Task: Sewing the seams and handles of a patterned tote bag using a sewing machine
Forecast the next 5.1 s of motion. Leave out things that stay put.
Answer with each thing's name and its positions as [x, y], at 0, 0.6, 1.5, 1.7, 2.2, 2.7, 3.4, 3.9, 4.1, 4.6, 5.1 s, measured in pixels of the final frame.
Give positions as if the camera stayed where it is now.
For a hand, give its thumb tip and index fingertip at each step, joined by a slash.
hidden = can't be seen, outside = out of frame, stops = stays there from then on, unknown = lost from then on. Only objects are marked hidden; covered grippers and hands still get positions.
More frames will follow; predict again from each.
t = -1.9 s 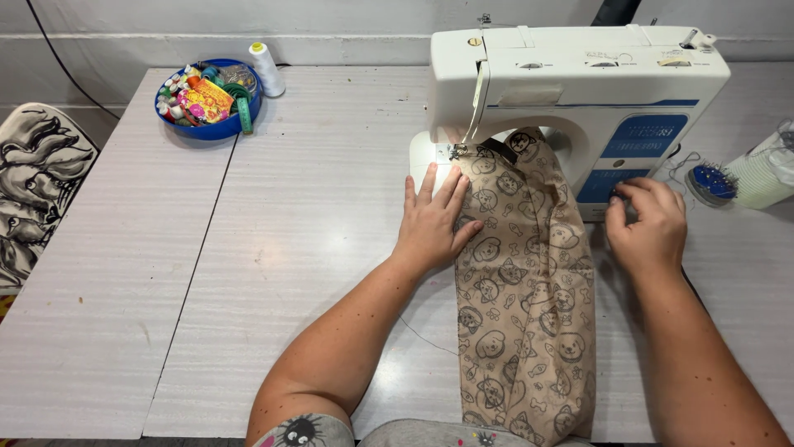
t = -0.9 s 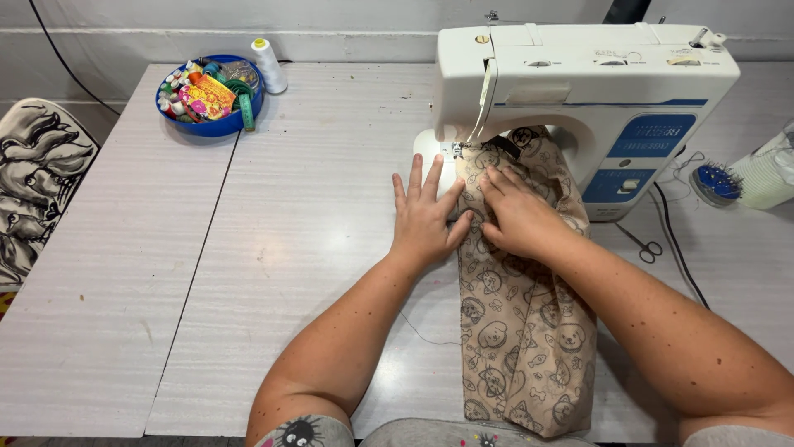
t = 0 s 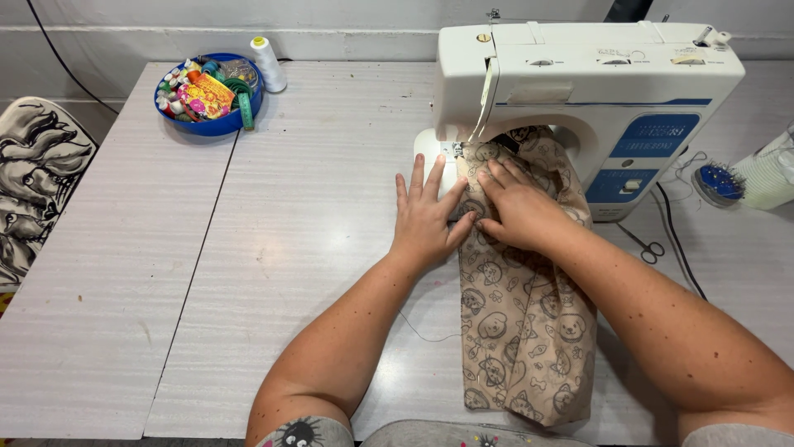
beige patterned tote bag: [526, 274] [526, 272] [526, 266] [525, 265] [524, 261] [524, 259] [523, 256] [522, 253] stops

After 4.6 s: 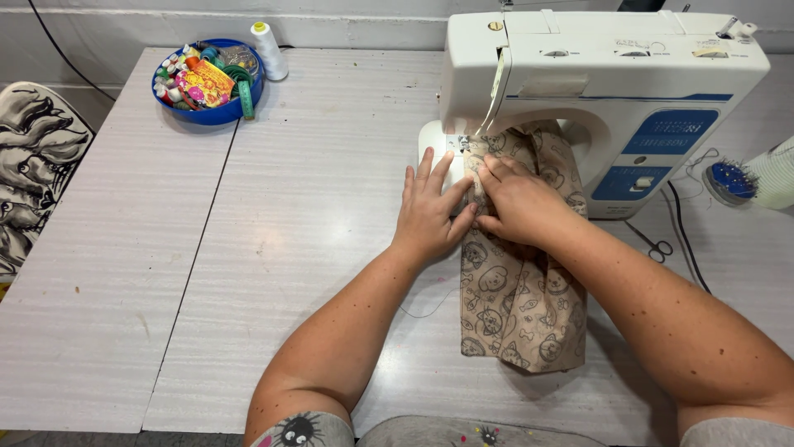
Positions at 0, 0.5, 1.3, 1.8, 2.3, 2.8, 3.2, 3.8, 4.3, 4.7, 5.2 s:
beige patterned tote bag: [525, 250] [524, 247] [528, 241] [527, 239] [525, 237] [522, 234] [525, 231] [524, 228] [523, 224] stops

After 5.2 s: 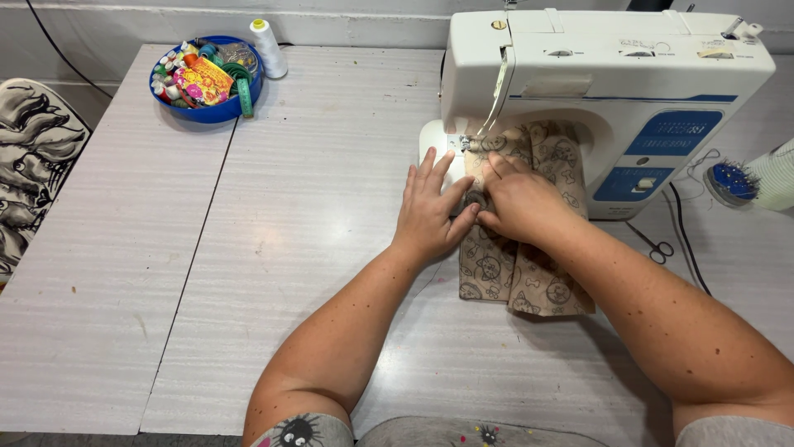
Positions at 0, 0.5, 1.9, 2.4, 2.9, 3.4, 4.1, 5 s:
beige patterned tote bag: [527, 219] [526, 216] [528, 208] [530, 204] [531, 201] [532, 199] [532, 195] [535, 190]
right hand: [481, 217]/[489, 170] [478, 221]/[482, 172] [483, 234]/[484, 180] [483, 228]/[483, 173] [482, 224]/[483, 169] [480, 234]/[479, 178] stops

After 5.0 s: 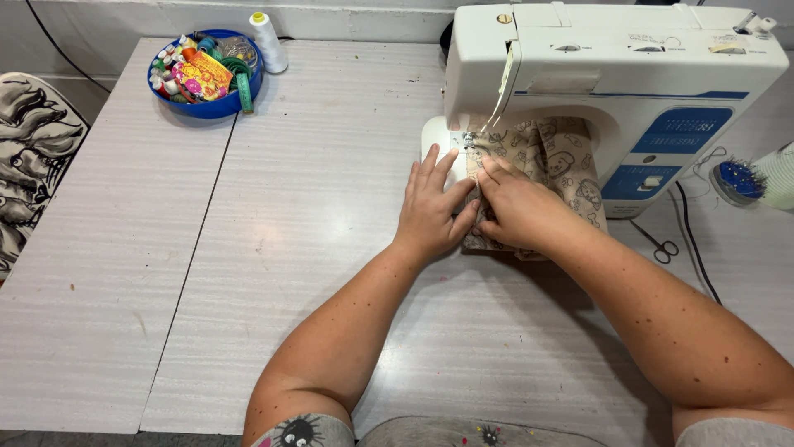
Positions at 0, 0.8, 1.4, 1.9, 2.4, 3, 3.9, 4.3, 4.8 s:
beige patterned tote bag: [538, 187] [538, 183] [538, 181] [539, 177] [539, 176] [538, 176] stops
left hand: [476, 202]/[472, 187] [477, 202]/[471, 179] [476, 201]/[473, 173] [477, 201]/[473, 169] [480, 204]/[475, 183] [475, 201]/[474, 177] stops
right hand: [482, 229]/[482, 172] [482, 224]/[483, 167] [478, 235]/[483, 178] [482, 231]/[484, 175] [486, 230]/[487, 174] [481, 242]/[485, 188] [473, 231]/[483, 179] [472, 230]/[484, 176] [472, 224]/[483, 171]

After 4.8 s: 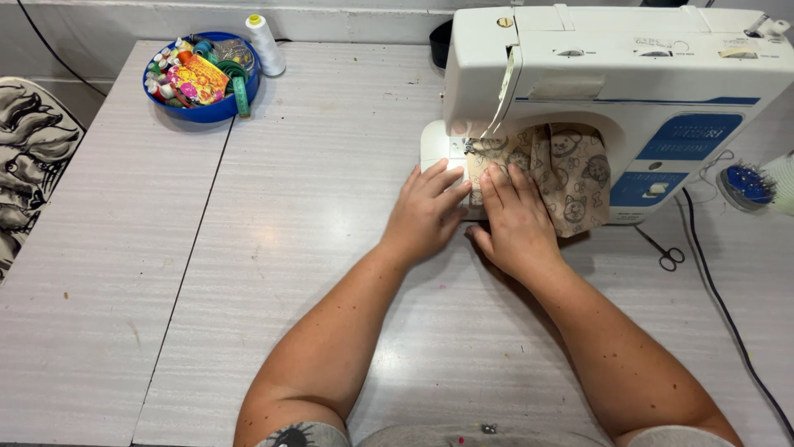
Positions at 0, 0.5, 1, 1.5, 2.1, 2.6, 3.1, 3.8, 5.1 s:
left hand: [465, 212]/[472, 185] [449, 287]/[449, 286] [458, 207]/[479, 190] [491, 336]/[481, 324] [466, 215]/[474, 193] [461, 214]/[474, 193] [461, 212]/[474, 188] [462, 207]/[472, 179] [461, 184]/[473, 169]
right hand: [473, 232]/[484, 178] [473, 232]/[484, 176] [478, 236]/[486, 175] [480, 236]/[484, 173] [477, 234]/[475, 192] [476, 236]/[486, 192] [476, 235]/[487, 187] [478, 224]/[487, 178] [475, 210]/[480, 167]

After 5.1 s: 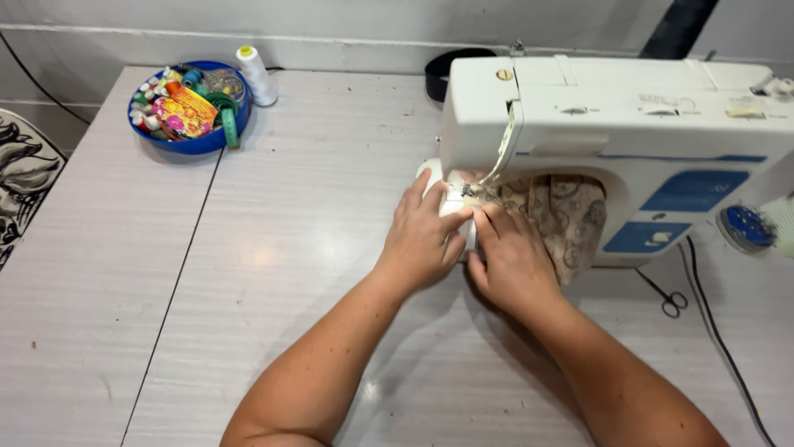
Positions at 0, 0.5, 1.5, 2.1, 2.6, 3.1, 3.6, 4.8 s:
left hand: [457, 234]/[469, 217] [448, 229]/[453, 205] [460, 232]/[466, 204] [443, 219]/[439, 199] [440, 218]/[435, 198] [451, 228]/[448, 207] [561, 275]/[543, 209] [565, 275]/[542, 209]
right hand: [471, 258]/[475, 214] [466, 260]/[476, 211] [445, 261]/[473, 201] [455, 260]/[474, 199] [454, 262]/[476, 197] [453, 261]/[476, 199] [663, 232]/[664, 228] [656, 252]/[649, 246]

